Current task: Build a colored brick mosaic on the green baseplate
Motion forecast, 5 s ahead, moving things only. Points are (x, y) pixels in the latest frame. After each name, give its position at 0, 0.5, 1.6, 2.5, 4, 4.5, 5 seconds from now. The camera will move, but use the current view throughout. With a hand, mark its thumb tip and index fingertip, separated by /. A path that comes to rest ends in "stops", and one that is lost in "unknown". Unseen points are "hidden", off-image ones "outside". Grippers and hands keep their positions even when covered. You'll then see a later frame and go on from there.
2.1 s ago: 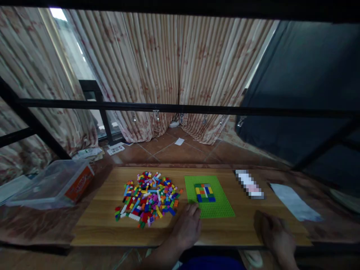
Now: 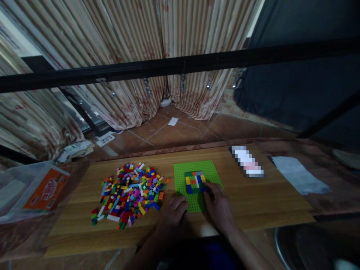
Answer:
left hand: (186, 212)/(192, 209) (187, 214)/(191, 207) (186, 208)/(191, 198) (187, 210)/(193, 203) (187, 209)/(192, 196) stops
right hand: (207, 192)/(204, 184) (209, 203)/(206, 193) (197, 205)/(191, 197) (209, 205)/(203, 200) (206, 203)/(201, 195) (203, 207)/(197, 194) (202, 206)/(198, 194)

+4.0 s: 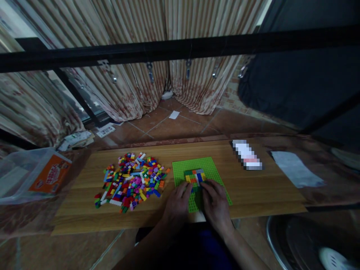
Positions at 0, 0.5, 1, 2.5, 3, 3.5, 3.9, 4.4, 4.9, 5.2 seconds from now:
small pink brick: hidden hidden hidden hidden hidden hidden hidden hidden (121, 188) (148, 192)
right hand: (205, 191)/(200, 184) (201, 195)/(196, 184) (200, 194)/(196, 184) (160, 202)/(156, 201) (164, 198)/(160, 190) (166, 198)/(162, 197) (169, 200)/(164, 200) (168, 203)/(163, 203) (167, 201)/(162, 201) (165, 197)/(161, 189)

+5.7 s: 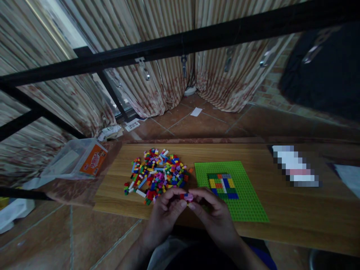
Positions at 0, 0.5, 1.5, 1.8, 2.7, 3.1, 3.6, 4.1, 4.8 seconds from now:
red brick: (183, 197) (184, 201) hidden hidden (175, 194) (178, 191) (182, 191) stops
small pink brick: (190, 197) (191, 201) (190, 192) (188, 193) (186, 179) hidden hidden hidden hidden
small pink and yellow brick piece: hidden hidden (186, 200) (184, 199) (179, 195) (182, 194) (184, 191) hidden hidden
left hand: (188, 203)/(189, 197) (190, 205)/(191, 202) (187, 196)/(188, 197) (184, 197)/(186, 194) (177, 197)/(178, 189) (181, 195)/(180, 189) (183, 196)/(184, 188) (184, 198)/(183, 190) (184, 196)/(182, 191)
right hand: (190, 204)/(188, 193) (191, 205)/(188, 199) (188, 197)/(187, 193) (187, 195)/(185, 192) (190, 188)/(184, 179) (191, 188)/(185, 187) (185, 193)/(179, 185) (185, 194)/(180, 194) (186, 193)/(181, 192)

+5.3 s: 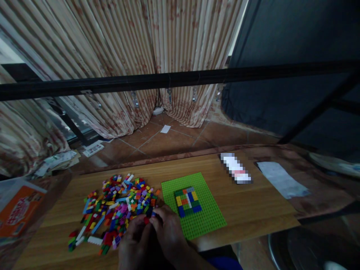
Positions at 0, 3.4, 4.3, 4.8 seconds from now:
red brick: (147, 221) (199, 193) (200, 189) (201, 190)
left hand: (151, 224)/(147, 219) (185, 205)/(183, 204) (177, 235)/(183, 216) (185, 227)/(186, 203)
right hand: (154, 219)/(149, 214) (204, 196)/(199, 193) (203, 193)/(201, 189) (203, 195)/(201, 191)

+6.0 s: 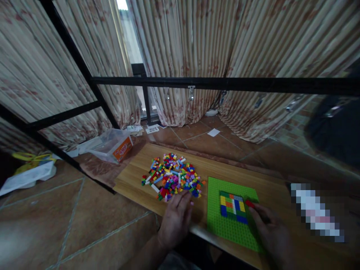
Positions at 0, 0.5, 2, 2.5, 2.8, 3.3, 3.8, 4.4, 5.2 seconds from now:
yellow-orange rectangular brick: hidden hidden hidden hidden (203, 198) (205, 214) (206, 207) hidden hidden
dark green and purple brick cluster: hidden hidden hidden (167, 171) (197, 204) (198, 211) (191, 203) (191, 202) (200, 198)
left hand: (188, 209)/(193, 194) (162, 194)/(166, 187) (161, 170)/(160, 164) (169, 175)/(170, 172) (197, 203)/(197, 197) (203, 210)/(200, 204) (190, 192)/(195, 197) (184, 188)/(194, 191) (201, 203)/(199, 193)
right hand: (251, 209)/(251, 207) (249, 210)/(249, 207) (249, 210)/(247, 206) (252, 207)/(251, 205) (220, 203)/(216, 194) (205, 214)/(199, 209) (207, 208)/(202, 202) (204, 206)/(199, 195) (201, 204)/(199, 196)

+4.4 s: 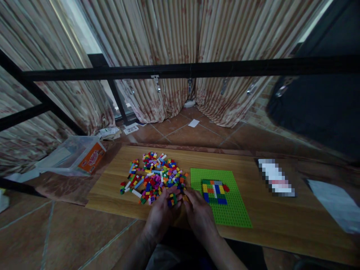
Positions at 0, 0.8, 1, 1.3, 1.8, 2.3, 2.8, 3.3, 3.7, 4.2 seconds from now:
dark green and purple brick cluster: (174, 200) (182, 194) (183, 194) (183, 190) (184, 193) (177, 190) (163, 178) (166, 172) hidden hidden
left hand: (165, 188)/(176, 188) (183, 199)/(181, 189) (186, 201)/(185, 188) (189, 201)/(191, 190) (188, 203)/(188, 190) (182, 194)/(180, 185) (165, 183)/(165, 173) (167, 173)/(167, 168) (167, 173)/(171, 172) (180, 186)/(185, 182)
right hand: (188, 200)/(181, 191) (183, 200)/(180, 192) (185, 195)/(182, 191) (185, 189)/(182, 189) (187, 187)/(184, 192) (186, 186)/(183, 188) (167, 180)/(164, 177) (182, 183)/(179, 182) (186, 188)/(183, 187) (183, 185)/(180, 181)

